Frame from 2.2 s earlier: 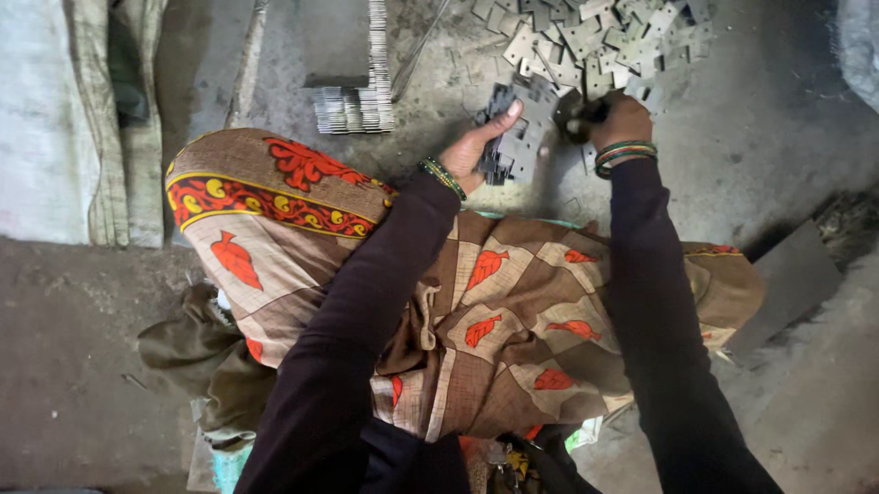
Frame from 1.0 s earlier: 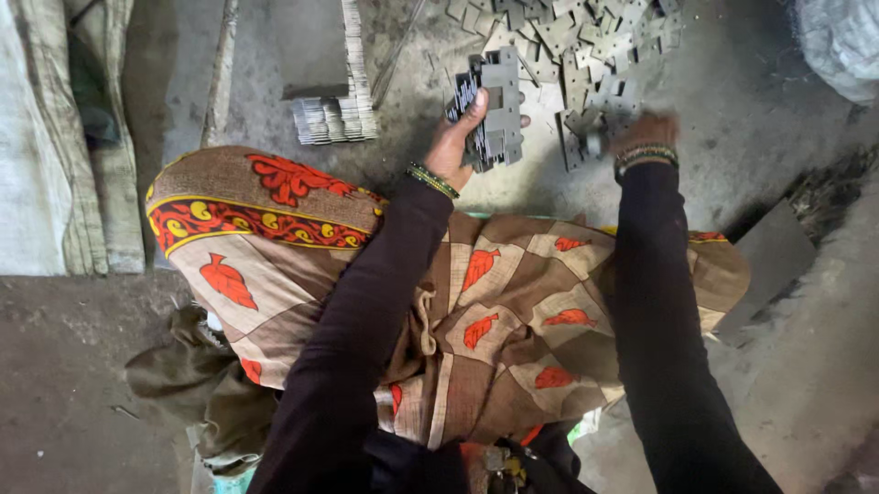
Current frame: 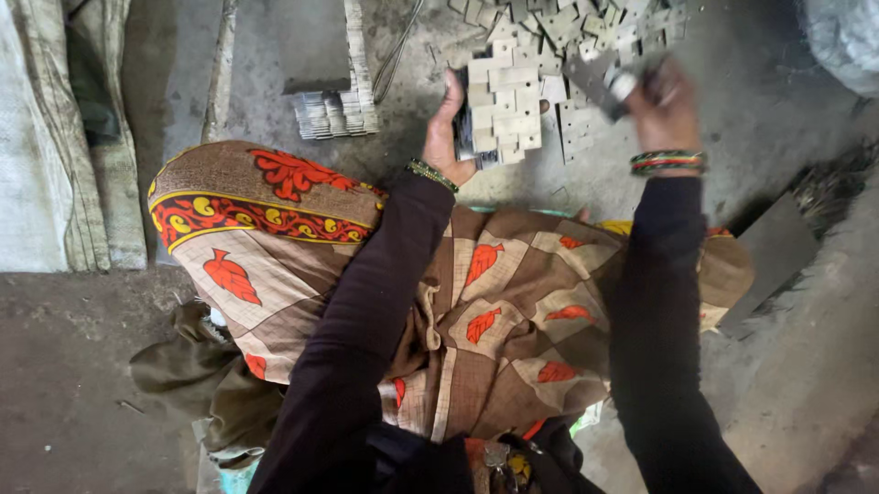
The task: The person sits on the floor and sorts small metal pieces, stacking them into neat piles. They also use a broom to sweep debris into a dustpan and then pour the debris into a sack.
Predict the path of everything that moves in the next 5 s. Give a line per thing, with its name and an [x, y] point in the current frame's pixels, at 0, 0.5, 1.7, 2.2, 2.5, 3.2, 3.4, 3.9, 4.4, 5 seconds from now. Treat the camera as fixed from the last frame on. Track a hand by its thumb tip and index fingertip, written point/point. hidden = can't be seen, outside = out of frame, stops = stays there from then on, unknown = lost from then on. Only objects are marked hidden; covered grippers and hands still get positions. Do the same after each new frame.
stack of metal hinge plates: [500, 107] [501, 122] [484, 107] [486, 87] [475, 94] [451, 107] [458, 108] [473, 117] [467, 141] [494, 132]
metal hinge plate: hidden hidden hidden hidden hidden [542, 92] [484, 98] hidden hidden hidden
left hand: [447, 77]/[498, 73] [476, 92]/[508, 91] [454, 71]/[499, 71] [446, 76]/[484, 71] [417, 78]/[460, 62] [404, 93]/[442, 76] [432, 89]/[454, 71] [447, 119]/[451, 92] [452, 179]/[432, 84] [466, 153]/[470, 91]
right hand: [620, 91]/[626, 83] [571, 133]/[594, 128] [620, 56]/[623, 41] [554, 87]/[571, 69] [493, 150]/[498, 141] [557, 117]/[563, 104] [486, 126]/[504, 95] [475, 167]/[493, 100] [489, 179]/[486, 120] [478, 170]/[528, 113]

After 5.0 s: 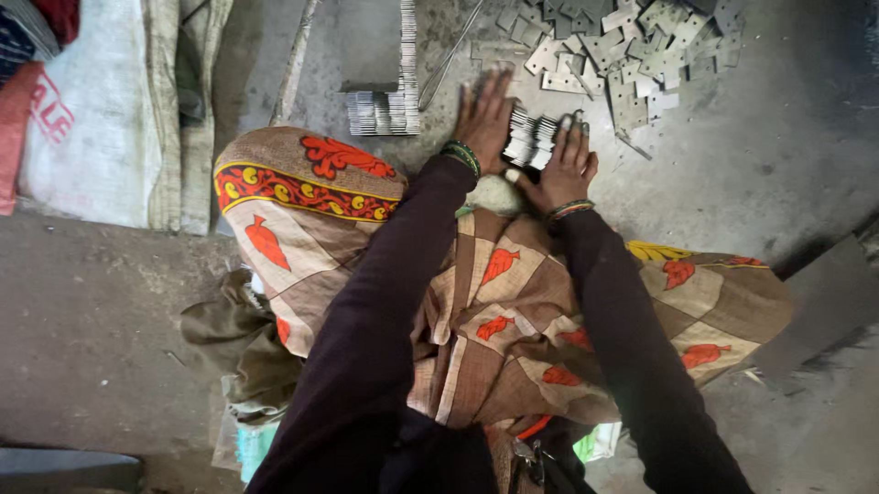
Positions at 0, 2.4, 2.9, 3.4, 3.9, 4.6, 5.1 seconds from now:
stack of metal hinge plates: hidden hidden hidden [501, 68] [485, 65] [449, 72] [458, 118]
left hand: [504, 158]/[513, 98] [509, 73]/outside [503, 107]/[504, 97] [497, 76]/[500, 78] [462, 22]/[505, 31] [433, 39]/[473, 43] [414, 59]/[459, 82]
right hand: [514, 175]/[568, 125] [534, 65]/[547, 25] [596, 71]/[603, 43] [580, 54]/[605, 31] [553, 8]/outside [505, 73]/[506, 51] [576, 130]/[579, 95]

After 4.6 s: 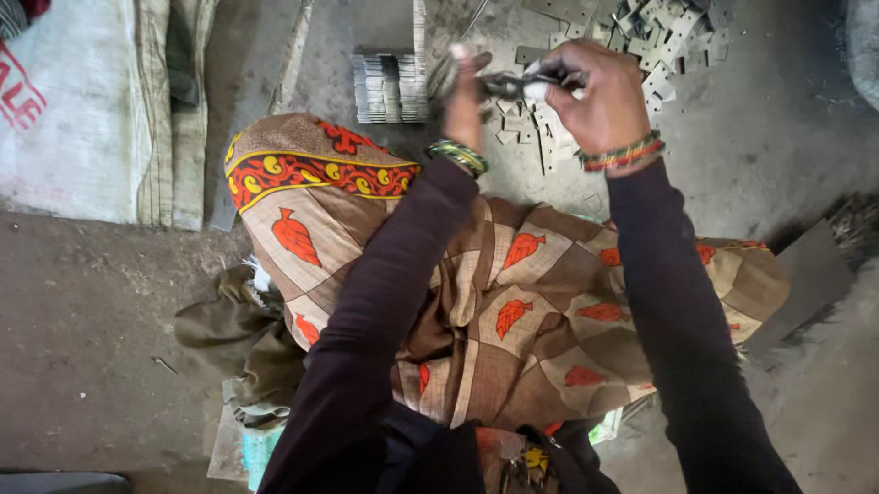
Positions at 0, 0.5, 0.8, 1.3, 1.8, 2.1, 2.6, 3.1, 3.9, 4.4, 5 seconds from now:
stack of metal hinge plates: [474, 85] [481, 133] [488, 142] [483, 126] [480, 109] [491, 99] [494, 113] [477, 94] [504, 116] [473, 75] [487, 88]
left hand: [464, 52]/[498, 55] [439, 70]/[483, 96] [469, 90]/[509, 107] [468, 70]/[501, 90] [456, 60]/[500, 75] [465, 60]/[513, 78] [483, 66]/[510, 85] [493, 84]/[496, 86] [480, 71]/[524, 96] [482, 68]/[493, 67] [514, 86]/[507, 82]
right hand: [543, 94]/[546, 71] [590, 145]/[595, 111] [585, 125]/[593, 117] [582, 138]/[590, 124] [555, 85]/[568, 53] [566, 110]/[559, 83] [584, 109]/[595, 85] [564, 148]/[572, 152] [576, 72]/[584, 65] [599, 100]/[616, 93] [563, 161]/[560, 135]

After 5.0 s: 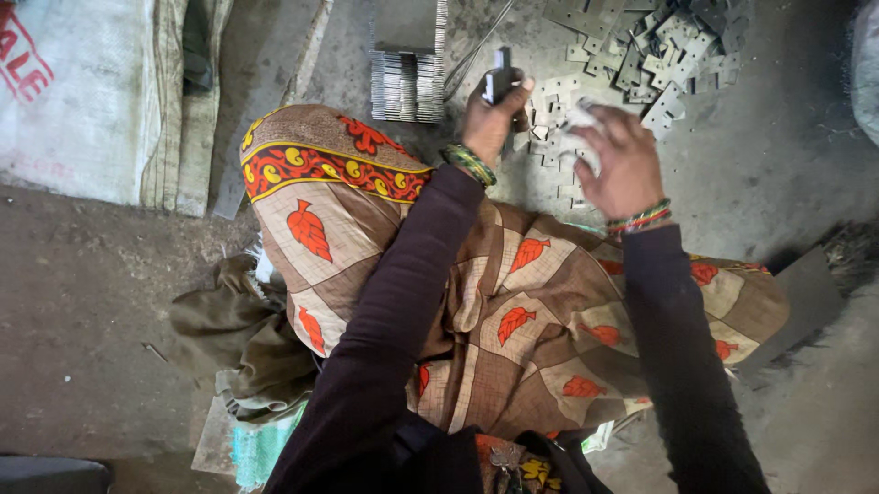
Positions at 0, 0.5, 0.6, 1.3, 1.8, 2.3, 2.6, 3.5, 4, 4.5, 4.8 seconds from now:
stack of metal hinge plates: [504, 85] [541, 110] [543, 113] [542, 117] [729, 69] [492, 158] [509, 146] [499, 116] [482, 99] [483, 90] [479, 86]
left hand: [532, 84]/[524, 80] [551, 134]/[553, 106] [551, 137]/[554, 108] [545, 136]/[545, 104] [725, 76]/[728, 61] [513, 122]/[515, 132] [521, 105]/[525, 125] [501, 75]/[515, 95] [481, 62]/[497, 77] [476, 53]/[501, 58] [475, 52]/[494, 62]
right hand: [577, 163]/[576, 136] [548, 203]/[540, 186] [546, 205]/[538, 188] [549, 207]/[539, 186] [635, 170]/[648, 161] [641, 169]/[652, 167] [623, 167]/[636, 165] [586, 113]/[587, 116] [558, 120]/[571, 103] [563, 121]/[562, 84] [575, 118]/[576, 87]

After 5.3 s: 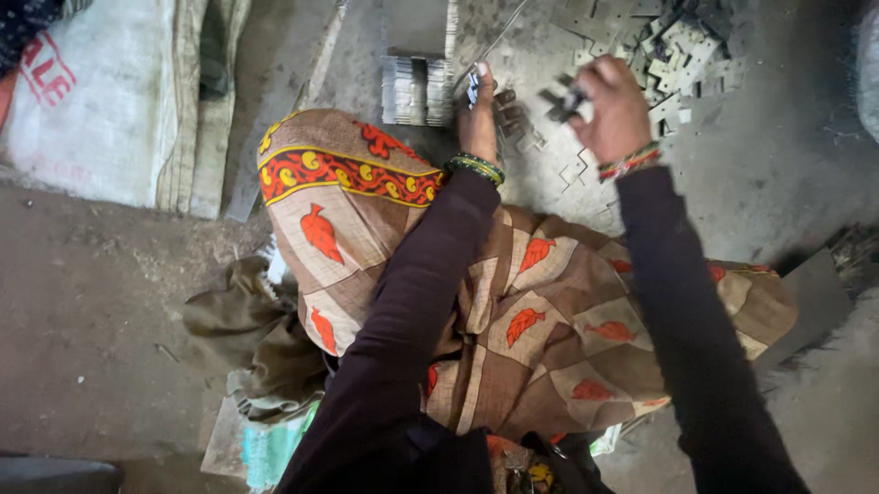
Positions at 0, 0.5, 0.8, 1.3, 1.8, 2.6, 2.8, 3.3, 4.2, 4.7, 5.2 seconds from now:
stack of metal hinge plates: [483, 99] [496, 120] [543, 139] [555, 147] [549, 132] [545, 130] [539, 122] [531, 123] [528, 125] [540, 124] [565, 132]
left hand: [481, 70]/[502, 82] [495, 80]/[513, 91] [535, 99]/[562, 115] [549, 108]/[577, 123] [542, 106]/[570, 120] [541, 98]/[558, 113] [537, 95]/[550, 106] [527, 102]/[552, 107] [521, 97]/[542, 102] [543, 97]/[556, 99] [561, 99]/[588, 118]
right hand: [571, 127]/[581, 97] [549, 133]/[558, 128] [631, 149]/[625, 126] [637, 153]/[655, 125] [621, 153]/[628, 147] [716, 80]/[719, 66] [650, 118]/[657, 105] [549, 164]/[555, 154] [579, 139]/[586, 130] [645, 134]/[660, 121] unknown

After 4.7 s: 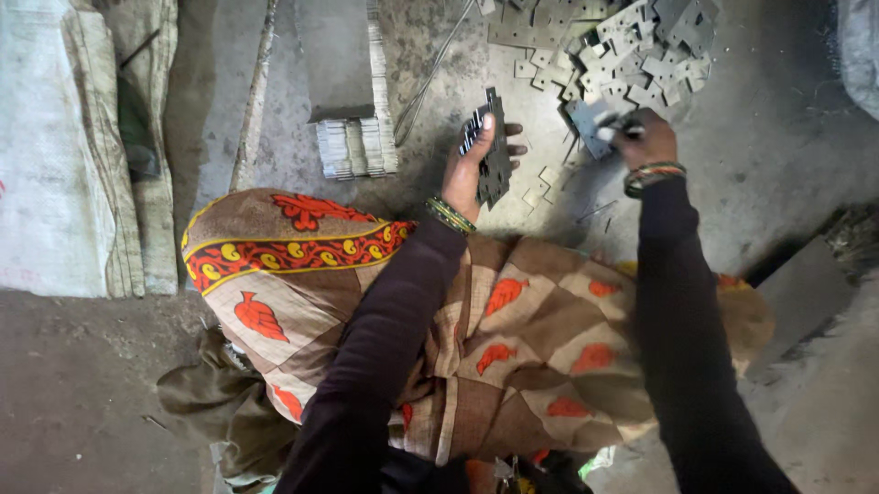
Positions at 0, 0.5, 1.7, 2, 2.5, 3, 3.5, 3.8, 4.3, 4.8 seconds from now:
stack of metal hinge plates: [489, 148] [515, 156] [516, 172] [511, 178] [497, 160] [503, 163] [506, 166] [507, 165] [519, 179] [505, 158]
left hand: [485, 123]/[505, 118] [503, 124]/[539, 137] [532, 165]/[538, 148] [501, 136]/[537, 135] [488, 132]/[513, 119] [500, 133]/[525, 128] [498, 136]/[526, 125] [504, 134]/[528, 131] [508, 141]/[549, 146] [490, 130]/[525, 122]

